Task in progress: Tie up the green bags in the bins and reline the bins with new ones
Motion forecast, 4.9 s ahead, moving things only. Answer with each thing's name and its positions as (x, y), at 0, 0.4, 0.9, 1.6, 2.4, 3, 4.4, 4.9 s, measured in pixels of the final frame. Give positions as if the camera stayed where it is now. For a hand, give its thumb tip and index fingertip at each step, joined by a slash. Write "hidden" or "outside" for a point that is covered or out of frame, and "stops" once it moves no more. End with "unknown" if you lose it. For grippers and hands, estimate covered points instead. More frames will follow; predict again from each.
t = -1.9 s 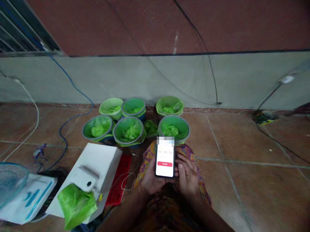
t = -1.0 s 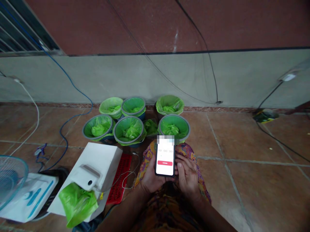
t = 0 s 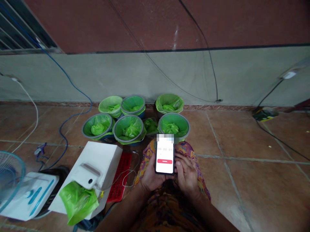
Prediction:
smartphone: (165, 154) (165, 154) (165, 154) (164, 154) (125, 157) (105, 164) (105, 164) (103, 163)
left hand: (155, 153)/(172, 156) (156, 153)/(172, 156) (155, 153)/(171, 156) (154, 153)/(171, 156) (120, 159)/(138, 154) (103, 169)/(114, 160) (125, 166)/(127, 167) unknown
right hand: (179, 163)/(172, 160) (178, 163)/(172, 160) (178, 163)/(172, 159) (177, 163)/(172, 159) (153, 164)/(150, 165) (140, 168)/(140, 169) (142, 175)/(140, 174) (142, 175)/(140, 175)

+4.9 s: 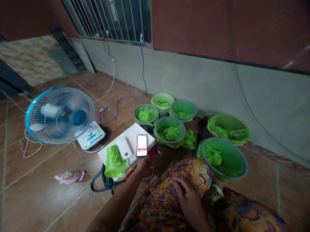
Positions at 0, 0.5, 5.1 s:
right hand: (176, 183)/(171, 180) (206, 201)/(197, 196) unknown

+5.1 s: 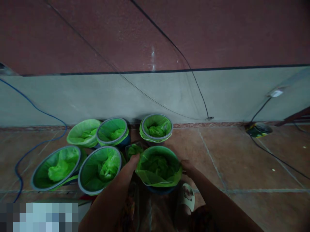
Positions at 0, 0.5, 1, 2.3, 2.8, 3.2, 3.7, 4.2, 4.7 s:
green drawstring trash bag: hidden (160, 163) (161, 169) (161, 169) (158, 172) (163, 174) (163, 174) stops

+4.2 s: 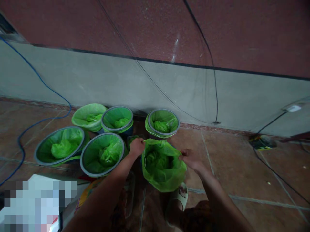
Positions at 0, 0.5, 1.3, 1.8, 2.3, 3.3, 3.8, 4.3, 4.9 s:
left hand: (144, 143)/(145, 144) (148, 148)/(148, 151) (150, 150)/(150, 151) (152, 152)/(152, 151) (154, 150)/(152, 151) (154, 154)/(155, 154) (154, 151)/(154, 152) (162, 138)/(164, 136) (171, 152)/(171, 156)

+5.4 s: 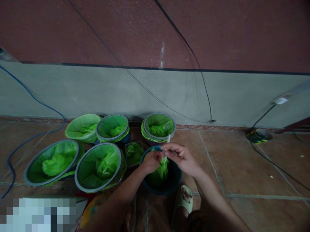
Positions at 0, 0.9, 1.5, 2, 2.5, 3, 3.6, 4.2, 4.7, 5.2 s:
left hand: (162, 157)/(164, 162) (162, 155)/(162, 161) (164, 158)/(167, 161) (162, 154)/(166, 155) (149, 153)/(148, 154) (165, 154)/(162, 158) (165, 157)/(164, 159) (160, 159)/(164, 160) (160, 155)/(166, 151) (162, 154)/(162, 145)
right hand: (166, 151)/(162, 149) (165, 160)/(164, 163) (164, 160)/(161, 158) (164, 152)/(163, 154) (178, 160)/(177, 162) (163, 152)/(167, 159) (160, 157)/(160, 159) (168, 161)/(168, 165) (162, 158)/(159, 158) (161, 153)/(162, 157)

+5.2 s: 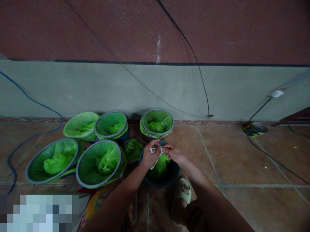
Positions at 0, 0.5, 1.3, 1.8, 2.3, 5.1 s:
green drawstring trash bag: (159, 165) (160, 164) (159, 164) (159, 169) (163, 166) (117, 138)
left hand: (161, 149)/(161, 141) (157, 152)/(160, 150) (162, 172)/(164, 155) unknown
right hand: (160, 149)/(161, 152) (168, 152)/(167, 154) (161, 156)/(159, 159) (162, 167)/(154, 148) (164, 150)/(162, 153) (124, 120)/(126, 124)

